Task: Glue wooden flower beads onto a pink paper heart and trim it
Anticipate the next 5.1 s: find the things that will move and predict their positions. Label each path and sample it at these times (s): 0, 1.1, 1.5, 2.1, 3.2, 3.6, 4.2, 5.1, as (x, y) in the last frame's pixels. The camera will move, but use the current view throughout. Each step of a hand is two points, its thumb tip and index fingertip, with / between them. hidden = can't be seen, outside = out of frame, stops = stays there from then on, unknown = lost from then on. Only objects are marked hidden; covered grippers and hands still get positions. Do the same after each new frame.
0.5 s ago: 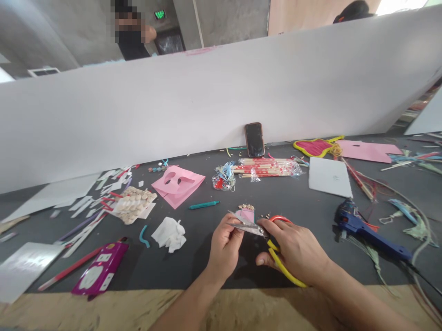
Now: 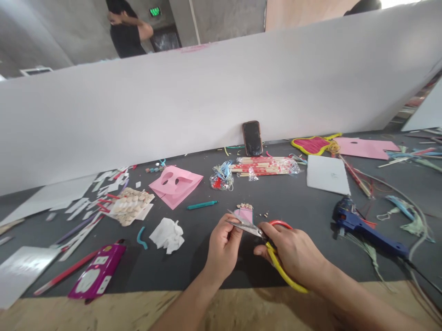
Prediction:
scissors with red and yellow handles: (266, 238) (267, 233) (265, 235) (265, 234) (266, 237) (265, 235) (265, 237) (286, 204)
left hand: (240, 223)/(243, 236) (239, 222)/(243, 227) (240, 222)/(244, 227) (240, 222)/(244, 226) (242, 224)/(246, 228) (240, 224)/(245, 230) (241, 225)/(244, 236) (235, 217)/(239, 220)
right hand: (254, 246)/(261, 233) (254, 255)/(258, 220) (256, 244)/(259, 226) (255, 248)/(260, 228) (255, 245)/(264, 237) (254, 249)/(261, 228) (254, 252)/(263, 235) (283, 213)/(285, 196)

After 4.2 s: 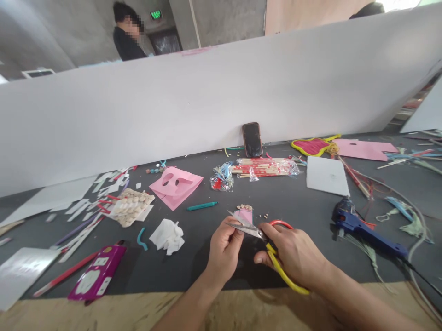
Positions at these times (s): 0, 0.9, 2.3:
scissors with red and yellow handles: (265, 238) (285, 205) (302, 214)
left hand: (241, 226)/(244, 237) (235, 218)/(238, 221) (255, 201)/(254, 204)
right hand: (254, 252)/(263, 236) (282, 214)/(285, 197) (301, 203)/(290, 201)

